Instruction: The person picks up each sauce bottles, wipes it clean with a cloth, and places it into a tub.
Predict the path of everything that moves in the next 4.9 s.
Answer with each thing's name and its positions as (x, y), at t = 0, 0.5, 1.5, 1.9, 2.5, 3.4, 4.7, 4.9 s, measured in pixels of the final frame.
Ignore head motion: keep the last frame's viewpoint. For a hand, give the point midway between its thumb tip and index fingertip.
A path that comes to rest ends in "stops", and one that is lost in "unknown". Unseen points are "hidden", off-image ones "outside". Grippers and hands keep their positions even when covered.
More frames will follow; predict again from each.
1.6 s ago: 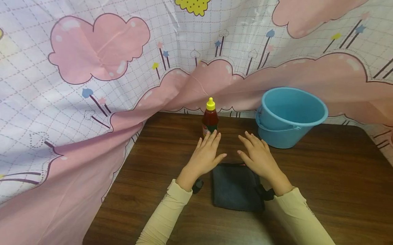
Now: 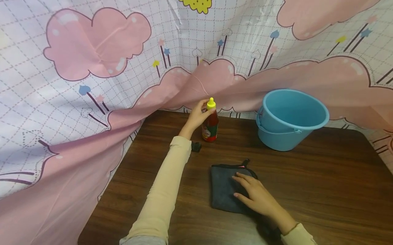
dark gray cloth: (233, 188) (233, 188) (233, 184) (233, 181) (248, 158) (221, 127) stops
left hand: (215, 104) (215, 106) (216, 106) (216, 108) (216, 110) stops
right hand: (235, 185) (233, 192) (231, 194) (236, 186) (258, 149) (226, 121) stops

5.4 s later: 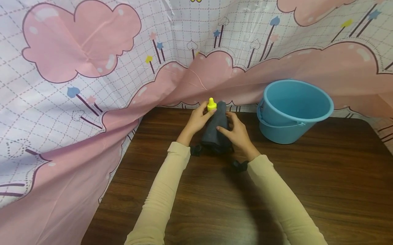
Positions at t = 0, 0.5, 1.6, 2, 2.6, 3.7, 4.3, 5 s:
dark gray cloth: (217, 128) (219, 136) (228, 134) (227, 120) (222, 123) (223, 138) (224, 140) (225, 134)
right hand: (224, 120) (225, 128) (235, 126) (233, 112) (226, 115) (229, 132) (229, 134) (231, 128)

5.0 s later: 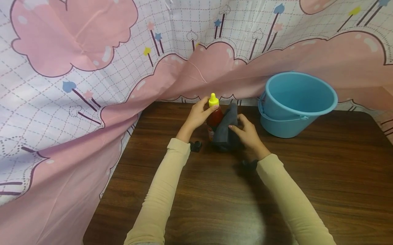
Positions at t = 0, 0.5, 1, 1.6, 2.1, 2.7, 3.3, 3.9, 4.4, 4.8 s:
dark gray cloth: (226, 129) (221, 121) (218, 124) (222, 137) (223, 138) (227, 131) (220, 121) (220, 124) (222, 126) (225, 136)
right hand: (233, 122) (228, 114) (225, 117) (230, 131) (230, 132) (233, 124) (227, 115) (228, 117) (231, 120) (233, 129)

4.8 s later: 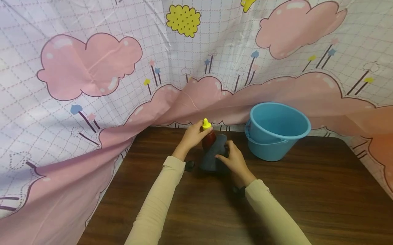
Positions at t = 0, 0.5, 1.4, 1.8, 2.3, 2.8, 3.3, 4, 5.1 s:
dark gray cloth: (215, 156) (215, 159) (218, 148) (214, 145) (213, 145) (214, 150) (217, 158) (217, 160) (220, 154)
right hand: (222, 149) (223, 152) (226, 143) (221, 138) (219, 138) (221, 146) (224, 152) (225, 154) (227, 148)

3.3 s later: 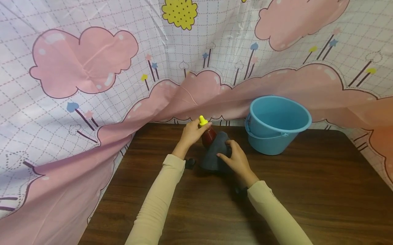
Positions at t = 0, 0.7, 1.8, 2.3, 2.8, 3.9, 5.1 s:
dark gray cloth: (217, 154) (217, 155) (220, 149) (212, 141) (212, 143) (217, 150) (220, 150)
right hand: (224, 148) (225, 149) (227, 143) (221, 135) (221, 137) (225, 144) (227, 144)

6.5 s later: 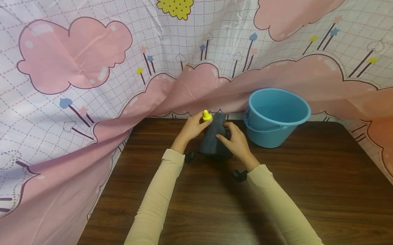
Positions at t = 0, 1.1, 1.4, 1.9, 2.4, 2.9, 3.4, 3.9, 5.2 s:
dark gray cloth: (215, 137) (219, 149) (219, 150) (219, 151) (218, 138) (215, 136) (216, 139) (218, 148) (216, 137)
right hand: (222, 130) (227, 142) (227, 143) (228, 144) (226, 131) (221, 129) (224, 133) (226, 141) (224, 131)

